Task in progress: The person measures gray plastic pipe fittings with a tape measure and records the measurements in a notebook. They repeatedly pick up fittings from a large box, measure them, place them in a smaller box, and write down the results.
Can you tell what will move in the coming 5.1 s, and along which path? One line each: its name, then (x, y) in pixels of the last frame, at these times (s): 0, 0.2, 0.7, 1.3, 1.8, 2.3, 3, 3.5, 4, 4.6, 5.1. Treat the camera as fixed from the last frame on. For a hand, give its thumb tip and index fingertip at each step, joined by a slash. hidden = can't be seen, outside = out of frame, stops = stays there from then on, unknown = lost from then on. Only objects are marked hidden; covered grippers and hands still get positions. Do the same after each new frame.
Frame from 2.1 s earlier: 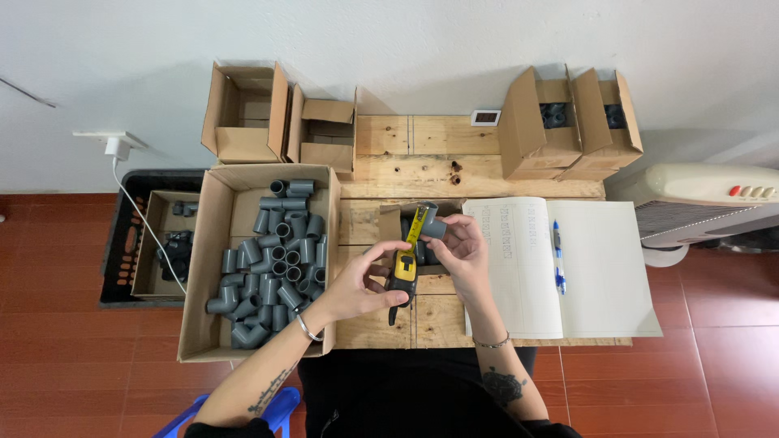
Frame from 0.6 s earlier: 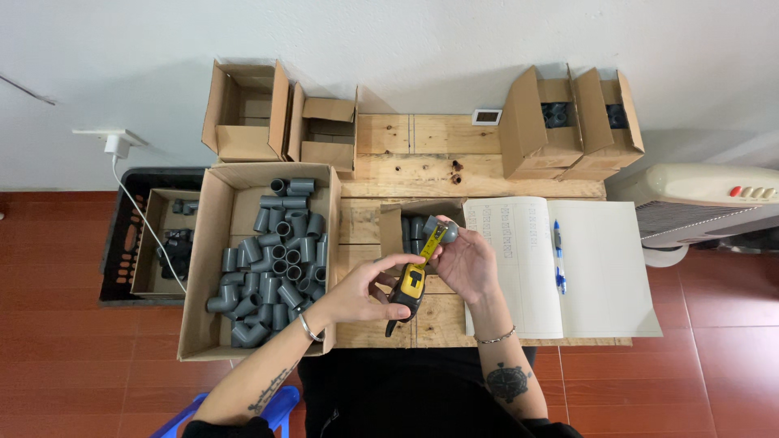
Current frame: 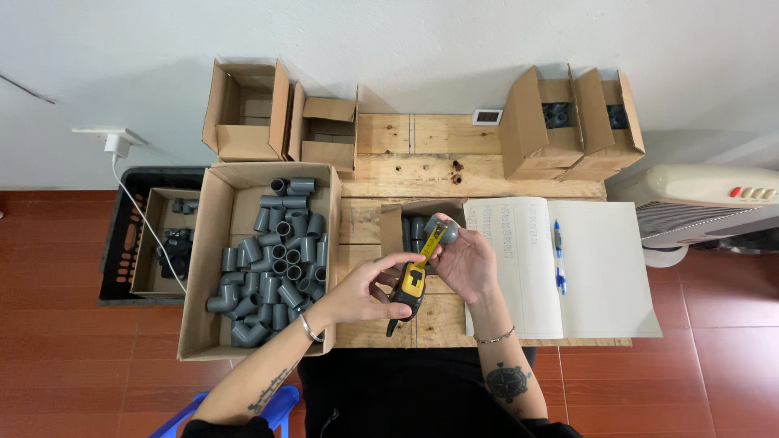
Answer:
yellow and black tape measure: (409, 286) (409, 286) (409, 287) (409, 285) (410, 284) (410, 284) (407, 325) (396, 316) (387, 309) stops
gray plastic elbow fitting: (443, 229) (443, 229) (444, 230) (430, 222) (431, 221) (431, 221) (465, 216) (449, 226) (432, 223) stops
blue and white pen: (559, 257) (559, 257) (559, 257) (559, 257) (559, 257) (559, 257) (559, 257) (559, 257) (559, 257) (559, 257) (553, 233)
left hand: (413, 316)/(423, 260) (413, 317)/(423, 260) (412, 316)/(422, 260) (414, 315)/(421, 258) (415, 315)/(422, 259) (415, 315)/(422, 258) (410, 357)/(424, 317) (402, 335)/(400, 302) (406, 277)/(407, 266) (405, 275)/(402, 268) (406, 272)/(400, 267)
right hand: (461, 231)/(439, 215) (462, 232)/(439, 215) (461, 231)/(438, 213) (444, 234)/(439, 215) (445, 232)/(440, 212) (445, 234)/(440, 214) (479, 222)/(473, 215) (457, 229)/(461, 211) (435, 226)/(442, 218) (484, 225)/(479, 214) (553, 240)/(558, 222)

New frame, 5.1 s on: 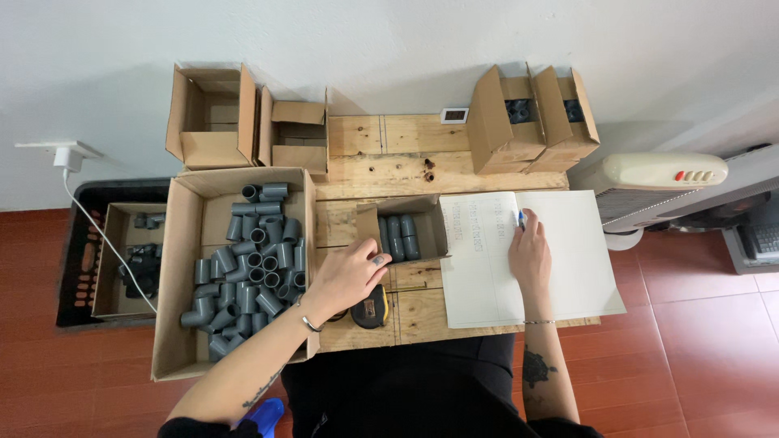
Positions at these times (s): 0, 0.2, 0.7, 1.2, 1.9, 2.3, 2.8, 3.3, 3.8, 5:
yellow and black tape measure: (370, 309) (370, 309) (370, 309) (370, 309) (370, 309) (370, 309) (370, 309) (370, 309) (370, 309) (387, 318)
gray plastic elbow fitting: (200, 314) (200, 314) (200, 314) (200, 314) (200, 314) (200, 314) (200, 314) (225, 288) (257, 256) (449, 221)
blue and white pen: (522, 223) (532, 239) (551, 242) (546, 242) (552, 245) (529, 248) stops
left hand: (385, 270)/(379, 265) (384, 270)/(379, 265) (384, 270)/(382, 264) (384, 269)/(385, 262) (385, 269)/(384, 264) (386, 271)/(385, 264) (369, 272)/(367, 257) (220, 306)/(201, 286) (272, 263)/(267, 247) (397, 346)/(408, 297)
right hand: (523, 229)/(526, 212) (544, 227)/(537, 213) (530, 226)/(531, 223) (531, 228)/(526, 237) (535, 230)/(528, 239) (536, 238)/(524, 227) (550, 244)/(529, 232) (488, 238)/(471, 236) (440, 252)/(429, 246) (445, 227)/(456, 208)

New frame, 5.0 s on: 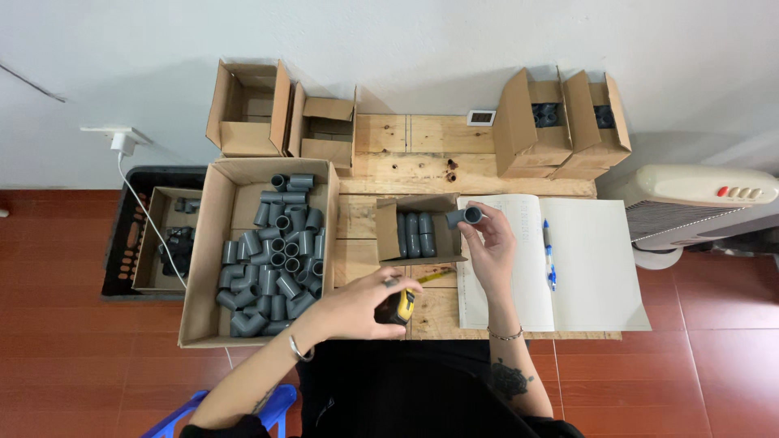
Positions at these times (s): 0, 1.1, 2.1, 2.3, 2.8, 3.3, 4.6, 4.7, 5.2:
yellow and black tape measure: (397, 307) (392, 265) (392, 264) (392, 265) (394, 268) stops
gray plastic elbow fitting: (465, 217) (433, 218) (432, 217) (432, 216) (443, 213) stops
left hand: (403, 333)/(418, 287) (400, 292)/(406, 242) (401, 290)/(405, 241) (401, 291)/(406, 240) (401, 295)/(409, 243) stops
right hand: (461, 222)/(472, 205) (428, 225)/(432, 207) (427, 223)/(430, 207) (427, 225)/(431, 207) (439, 225)/(438, 206) (438, 224)/(437, 207) (448, 219)/(445, 205) stops

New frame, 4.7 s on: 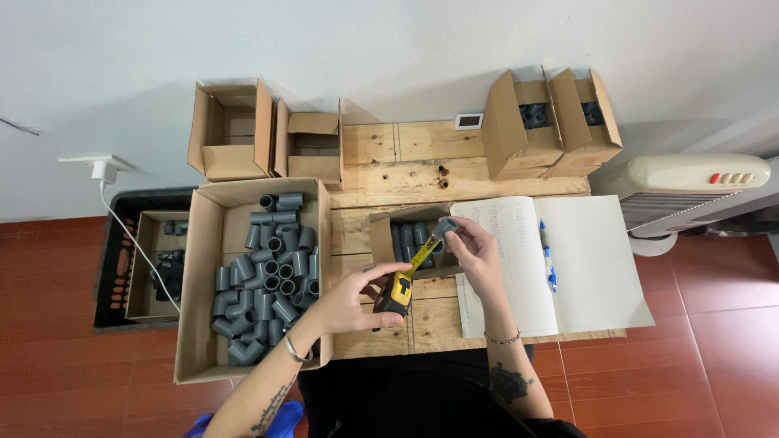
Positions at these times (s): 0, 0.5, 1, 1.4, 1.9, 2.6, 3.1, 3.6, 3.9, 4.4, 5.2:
gray plastic elbow fitting: (444, 226) (445, 228) (445, 228) (447, 227) (434, 233) (429, 233) stops
left hand: (403, 327)/(409, 268) (404, 326)/(409, 268) (404, 327)/(409, 268) (405, 327)/(409, 266) (405, 327)/(408, 262) (406, 327)/(409, 261) (406, 327)/(409, 261) (406, 327)/(409, 261) (404, 319)/(401, 251) stops
right hand: (447, 234)/(442, 221) (447, 233)/(442, 221) (447, 234)/(443, 221) (449, 232)/(443, 219) (429, 244)/(429, 228) (431, 240)/(423, 230) (433, 240)/(425, 231) (433, 240)/(426, 229) (433, 241)/(433, 226) (421, 245)/(428, 227) (421, 245)/(428, 227)

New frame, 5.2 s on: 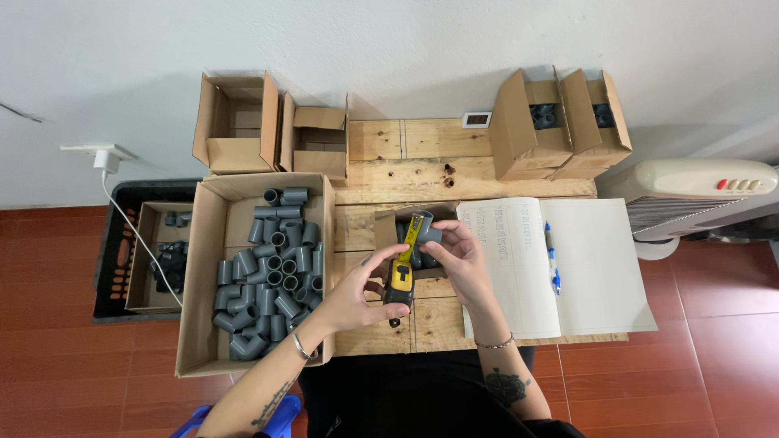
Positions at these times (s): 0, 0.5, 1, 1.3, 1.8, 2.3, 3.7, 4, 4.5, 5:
yellow and black tape measure: (399, 282) (399, 282) (404, 294) (404, 294) (405, 294) (405, 294) (404, 294) (404, 293) (405, 293) (404, 338)
gray plastic elbow fitting: (428, 231) (429, 230) (439, 237) (439, 238) (440, 240) (440, 239) (420, 228) (420, 228) (422, 229) (452, 227)
left hand: (411, 316)/(407, 248) (411, 317)/(408, 248) (414, 325)/(416, 256) (414, 325)/(417, 258) (414, 327)/(417, 259) (414, 327)/(417, 260) (414, 325)/(416, 258) (414, 325)/(416, 258) (415, 324)/(418, 257) (408, 368)/(423, 326)
right hand: (426, 244)/(433, 226) (433, 241)/(436, 224) (455, 232)/(426, 221) (456, 232)/(427, 223) (454, 234)/(426, 223) (454, 234)/(426, 224) (441, 239)/(432, 226) (440, 238)/(431, 227) (442, 238)/(433, 227) (474, 229)/(459, 218)

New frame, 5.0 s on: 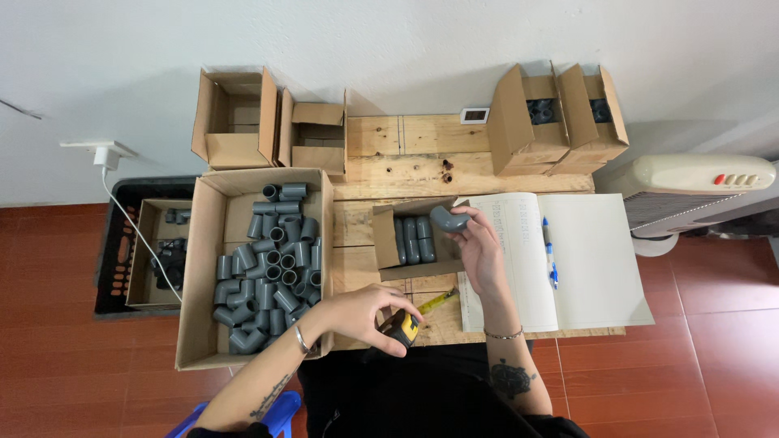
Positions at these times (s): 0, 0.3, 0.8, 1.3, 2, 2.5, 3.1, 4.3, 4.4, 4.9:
yellow and black tape measure: (400, 328) (391, 313) (386, 313) stops
gray plastic elbow fitting: (448, 219) (458, 221) (437, 231) (440, 247) stops
blue and white pen: (550, 252) (550, 252) (550, 252) (550, 252) (547, 226) (554, 246) (569, 242) (552, 249) stops
left hand: (403, 357)/(419, 317) (394, 338)/(387, 305) (420, 300)/(406, 294) (406, 277)/(403, 272) (406, 275)/(406, 270) (408, 273)/(407, 270) (407, 273)/(410, 270) (407, 273)/(407, 270) (409, 274)/(408, 270) (403, 270)/(397, 254)
right hand: (470, 221)/(455, 210) (473, 216)/(460, 209) (443, 229)/(444, 213) (439, 238)/(436, 233) (535, 229)/(551, 218) (570, 234)/(558, 224) (547, 234)/(548, 233) (566, 236)/(546, 230) (567, 240)/(547, 229) (495, 244)/(486, 236)

